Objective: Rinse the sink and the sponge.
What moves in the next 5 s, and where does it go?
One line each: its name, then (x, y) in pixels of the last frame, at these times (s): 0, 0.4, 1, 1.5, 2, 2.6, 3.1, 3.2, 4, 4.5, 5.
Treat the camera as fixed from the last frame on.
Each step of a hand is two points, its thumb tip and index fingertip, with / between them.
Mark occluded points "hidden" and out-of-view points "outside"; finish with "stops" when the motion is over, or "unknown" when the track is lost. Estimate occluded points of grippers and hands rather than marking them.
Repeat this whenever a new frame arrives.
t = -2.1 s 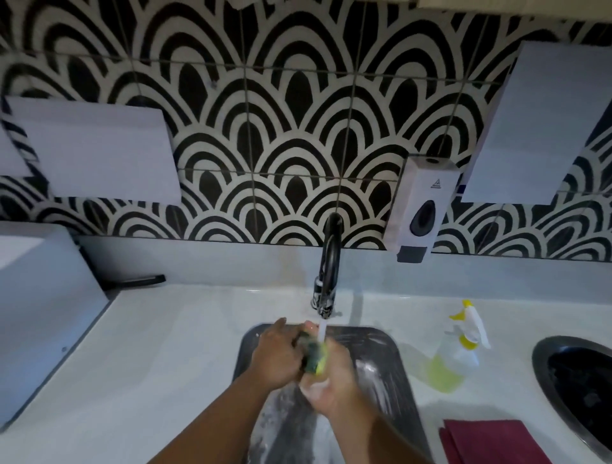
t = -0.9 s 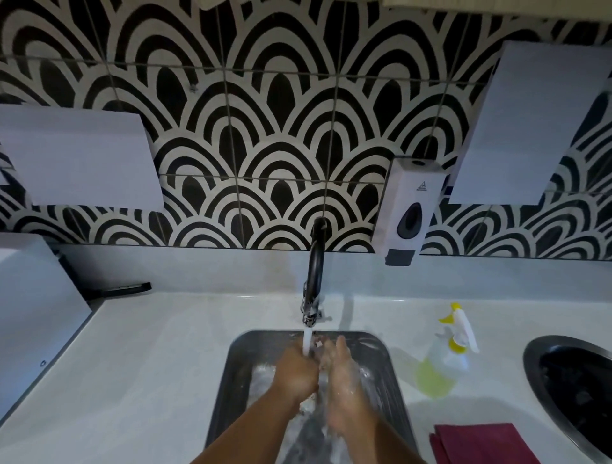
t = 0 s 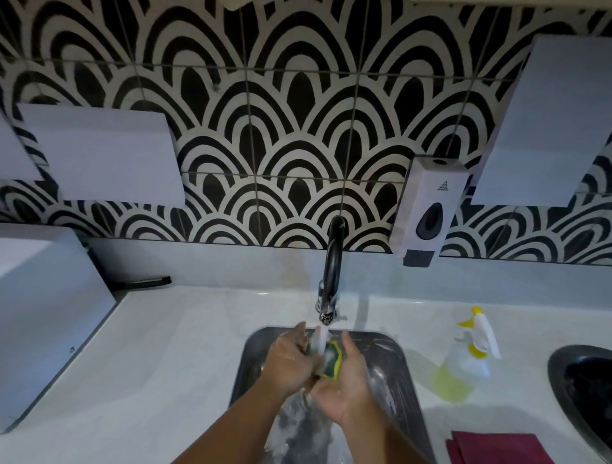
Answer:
green and yellow sponge: (328, 360) (324, 361) (317, 362) hidden hidden (403, 420) (502, 419) (507, 417) (511, 409) stops
left hand: (324, 359)/(317, 333) (286, 347)/(292, 343) (287, 348)/(294, 352) (291, 352)/(299, 356) (290, 357)/(298, 363) (396, 416)/(401, 420) (491, 421)/(508, 414) (504, 427)/(508, 410) (280, 432)/(288, 432) (248, 454)/(256, 443) (249, 451)/(254, 437)
right hand: (336, 331)/(313, 338) (313, 353)/(306, 347) (317, 347)/(313, 344) (323, 347)/(315, 350) (318, 353)/(311, 355) (415, 415)/(418, 402) (527, 414)/(523, 423) (531, 410)/(525, 415) (385, 408)/(382, 421) (307, 392)/(309, 391) (309, 335)/(313, 336)

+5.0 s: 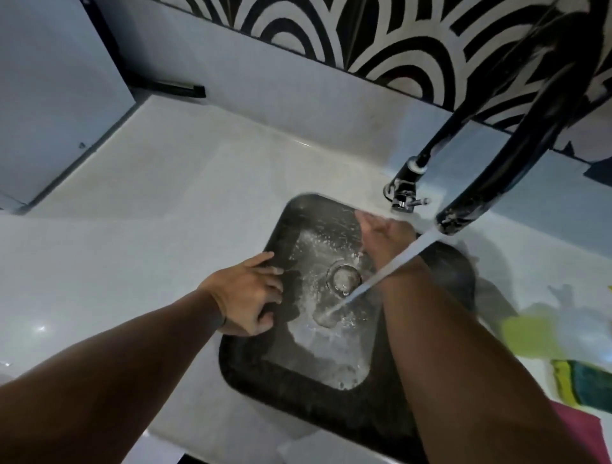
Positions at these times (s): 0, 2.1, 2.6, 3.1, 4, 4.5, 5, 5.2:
left hand: (271, 319)/(277, 303) (278, 312)/(272, 305) (279, 312)/(272, 308) (279, 310)/(275, 301) (253, 274)/(251, 237) (255, 273)/(254, 237) stops

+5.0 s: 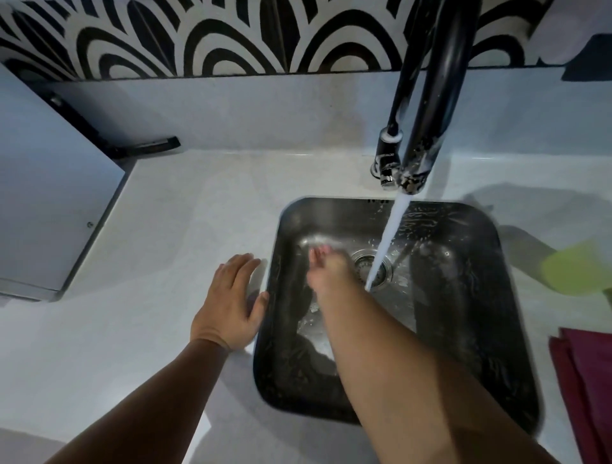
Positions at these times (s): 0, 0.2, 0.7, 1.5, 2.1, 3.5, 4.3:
right hand: (326, 250)/(320, 243) (305, 210)/(293, 213) (387, 293)/(374, 287) (333, 285)/(317, 286) (288, 281)/(281, 281) (364, 288)/(349, 285) (316, 305)/(300, 308)

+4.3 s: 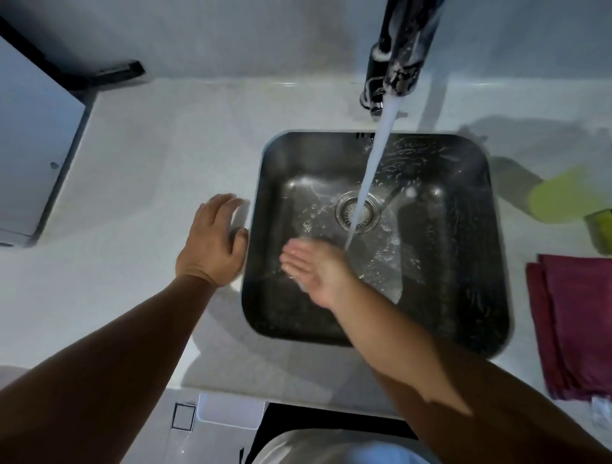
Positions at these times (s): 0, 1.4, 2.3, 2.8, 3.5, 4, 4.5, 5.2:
right hand: (304, 242)/(288, 246) (344, 218)/(334, 221) (353, 208)/(348, 206) (282, 275)/(273, 296) (297, 302)/(295, 318) (362, 218)/(351, 217) (325, 298)/(321, 313) (361, 216)/(354, 221)

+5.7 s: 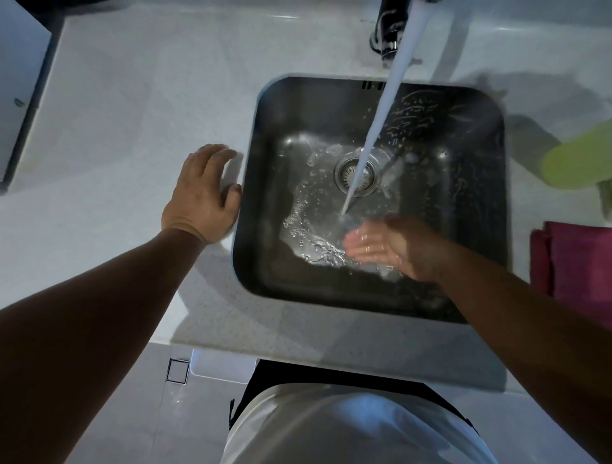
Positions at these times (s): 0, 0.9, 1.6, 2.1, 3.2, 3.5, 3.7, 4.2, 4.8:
left hand: (240, 185)/(231, 154) (239, 185)/(230, 153) (239, 185)/(230, 153) (252, 199)/(259, 186) (367, 86)/(375, 93) (342, 157)/(363, 162) (336, 195)/(351, 196) (356, 92)/(369, 98) (340, 195)/(354, 192)
right hand: (359, 224)/(349, 237) (331, 212)/(314, 232) (269, 281)/(286, 295) (445, 200)/(445, 212) (470, 220)/(465, 211) (473, 218)/(467, 203) stops

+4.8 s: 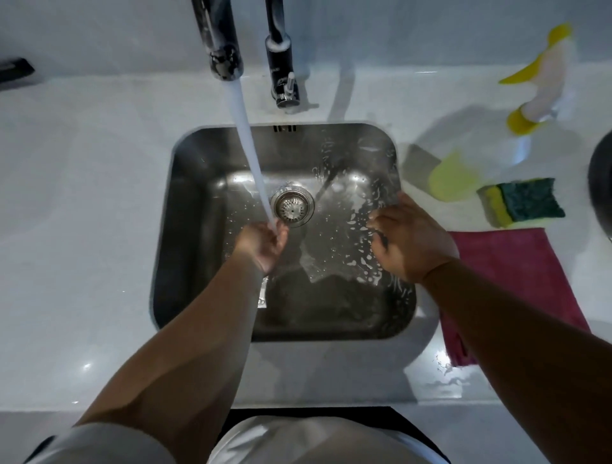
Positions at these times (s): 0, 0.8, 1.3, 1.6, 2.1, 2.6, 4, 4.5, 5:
left hand: (268, 229)/(280, 225) (283, 223)/(292, 217) (285, 225)/(289, 220) (335, 145)/(350, 139) (272, 236)/(274, 231) (306, 199)/(309, 195) (374, 144)/(390, 143) (267, 228)/(273, 220) (354, 154)/(358, 149)
right hand: (379, 235)/(377, 226) (379, 236)/(375, 225) (379, 236)/(376, 226) (379, 234)/(375, 225) (447, 242)/(437, 228) (441, 254)/(433, 228) stops

